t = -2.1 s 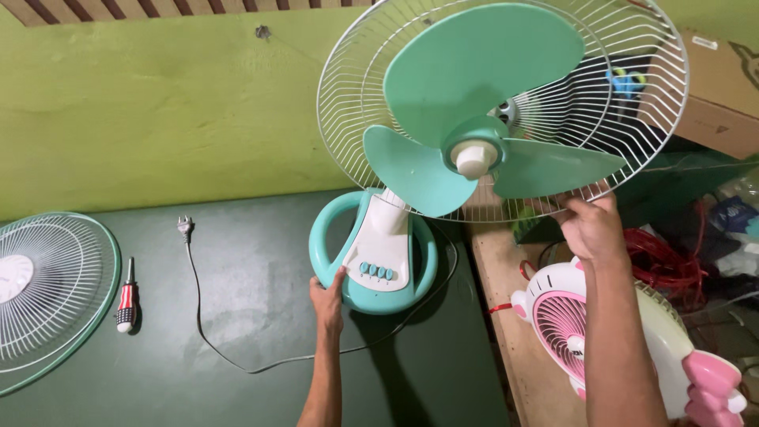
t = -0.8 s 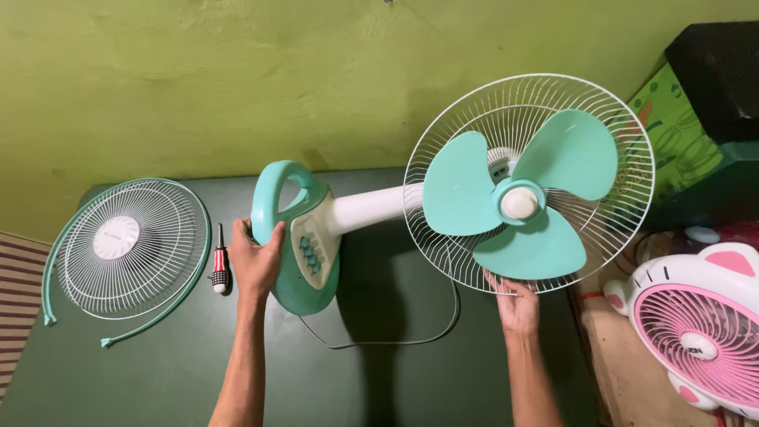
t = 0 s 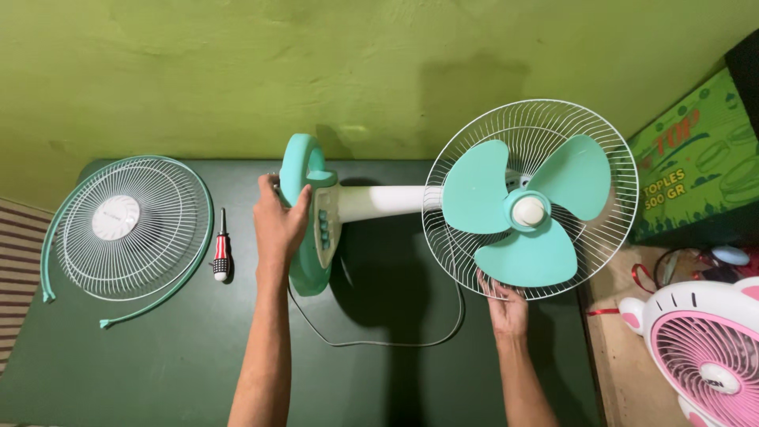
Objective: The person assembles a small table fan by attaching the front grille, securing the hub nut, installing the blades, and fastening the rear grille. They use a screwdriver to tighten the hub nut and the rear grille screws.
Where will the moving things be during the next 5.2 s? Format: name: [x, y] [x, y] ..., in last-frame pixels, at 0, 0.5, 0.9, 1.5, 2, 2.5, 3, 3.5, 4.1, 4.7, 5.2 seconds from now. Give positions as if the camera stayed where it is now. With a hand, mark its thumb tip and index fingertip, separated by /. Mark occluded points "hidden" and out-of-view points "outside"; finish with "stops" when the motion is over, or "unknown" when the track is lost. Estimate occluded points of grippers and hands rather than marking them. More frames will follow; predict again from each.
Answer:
teal and white table fan: [421, 199] [417, 196] [410, 189] [390, 192] stops
teal plastic grille ring: [128, 240] [128, 240] [128, 240] [128, 240] [128, 240] [128, 240] [128, 240] [134, 234] [104, 225] [57, 218] [50, 218]
left hand: [308, 186]/[279, 177] [303, 180]/[283, 188] [291, 194]/[277, 199] [238, 290]/[238, 281] [79, 403]/[83, 395] [0, 383]/[7, 374] outside [13, 301]/[15, 298] outside outside outside
right hand: [498, 288]/[514, 264] [492, 274]/[488, 277] [484, 267]/[475, 270] [368, 282]/[361, 280] [197, 331]/[190, 331] [106, 315]/[107, 307] [94, 295]/[96, 291] [96, 324]/[97, 311] [19, 303]/[19, 294] outside outside

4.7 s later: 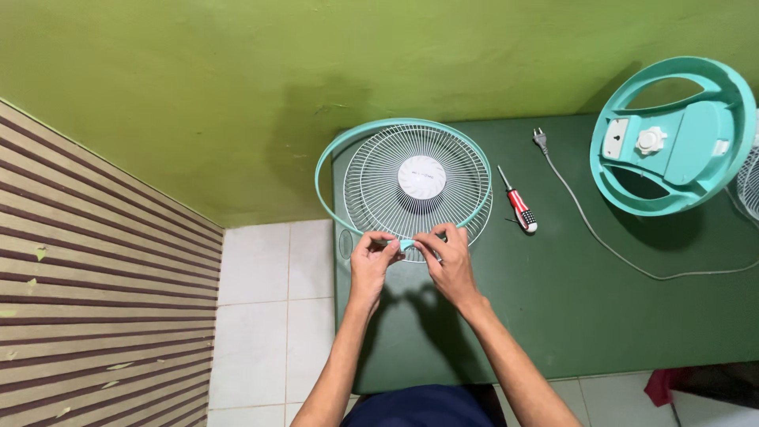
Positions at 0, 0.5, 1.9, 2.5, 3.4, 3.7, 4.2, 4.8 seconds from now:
teal plastic grille ring: [403, 181] [406, 181] [419, 179] [420, 178] [425, 170] [433, 170] [437, 177] [414, 181]
small dark screw: [510, 221] [510, 221] [510, 221] [498, 224] [486, 226] [477, 225] [445, 228] [404, 233]
left hand: [396, 243]/[393, 238] [405, 251]/[398, 233] [464, 235]/[451, 225] [465, 229]/[450, 221] [470, 220]/[461, 208] [470, 221]/[463, 207] [457, 230]/[454, 221] [392, 227]/[393, 224]
right hand: [417, 245]/[417, 236] [420, 242]/[420, 232] [529, 222]/[537, 209] [509, 224]/[510, 218] [504, 224]/[504, 214] [501, 224]/[497, 217] [474, 226]/[479, 209] [421, 239]/[415, 223]

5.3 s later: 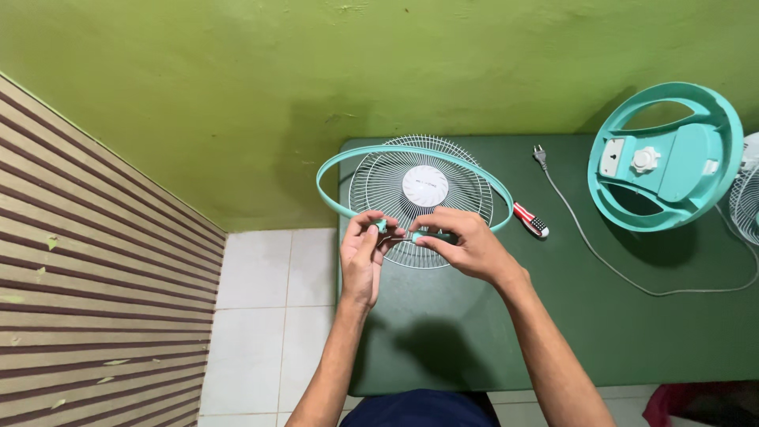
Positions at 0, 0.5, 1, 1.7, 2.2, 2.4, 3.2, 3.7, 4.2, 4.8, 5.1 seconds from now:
teal plastic grille ring: [414, 192] [421, 188] [426, 190] [452, 193] [485, 179] [489, 174] [498, 162] [518, 163] [533, 168] [539, 168] [543, 168]
stars-and-stripes screwdriver: [522, 212] [522, 212] [522, 212] [522, 212] [522, 212] [532, 218] [561, 239] [568, 227] [576, 224] stops
small dark screw: [403, 238] [399, 233] [404, 236] hidden hidden hidden [501, 217] [511, 219] [518, 219] [524, 214] [524, 215]
left hand: [373, 225]/[381, 216] [380, 228]/[386, 218] [386, 229]/[383, 221] [429, 239]/[414, 232] [471, 224]/[457, 223] [482, 223]/[468, 223] [493, 213]/[481, 215] [502, 214]/[489, 216] [515, 213]/[501, 215] [522, 209]/[507, 208] [519, 208]/[505, 208]
right hand: [418, 243]/[413, 226] [414, 238]/[409, 220] [418, 242]/[414, 223] [447, 244]/[450, 219] [563, 214]/[562, 216] [561, 231]/[561, 228] [581, 243]/[579, 231] [597, 227]/[597, 209] [608, 228]/[608, 208] stops

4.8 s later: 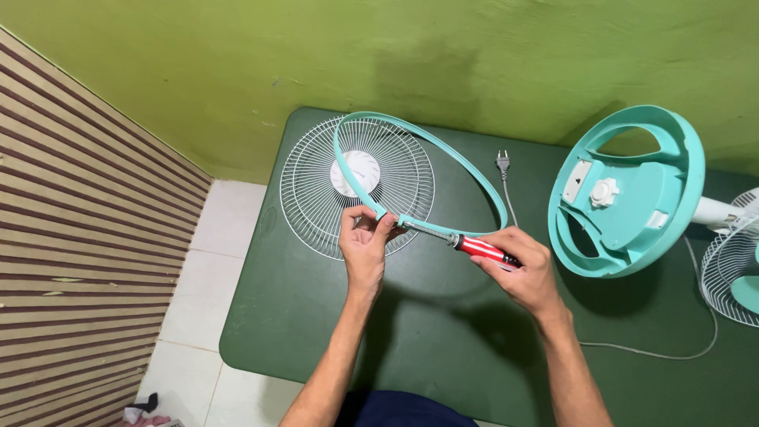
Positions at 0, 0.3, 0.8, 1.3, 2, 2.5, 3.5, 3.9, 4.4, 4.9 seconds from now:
teal plastic grille ring: [420, 174] [425, 175] [435, 167] [437, 172] [429, 172] [417, 168] [417, 171] [405, 173] [383, 168] [371, 160]
stars-and-stripes screwdriver: [472, 246] [471, 244] [481, 223] [484, 226] [486, 236] [490, 242] [492, 247] [482, 249] [466, 255] [462, 242]
small dark screw: [397, 223] [397, 223] [398, 214] [403, 218] [412, 217] [422, 219] [425, 227] [407, 229] [391, 229] [379, 219]
left hand: [389, 217]/[375, 213] [386, 216]/[373, 212] [384, 210]/[374, 211] [391, 210]/[379, 209] [405, 219]/[393, 214] [412, 219]/[404, 216] [413, 225]/[405, 224] [396, 227]/[388, 224] [379, 228]/[372, 224] [369, 219]/[360, 215]
right hand: [474, 259]/[479, 239] [474, 262]/[481, 237] [525, 224]/[532, 220] [544, 225]/[542, 218] [542, 248]/[535, 236] [545, 254]/[533, 245] [547, 257]/[535, 241] [535, 268]/[525, 247] [514, 268]/[512, 253] [513, 260]/[517, 237]

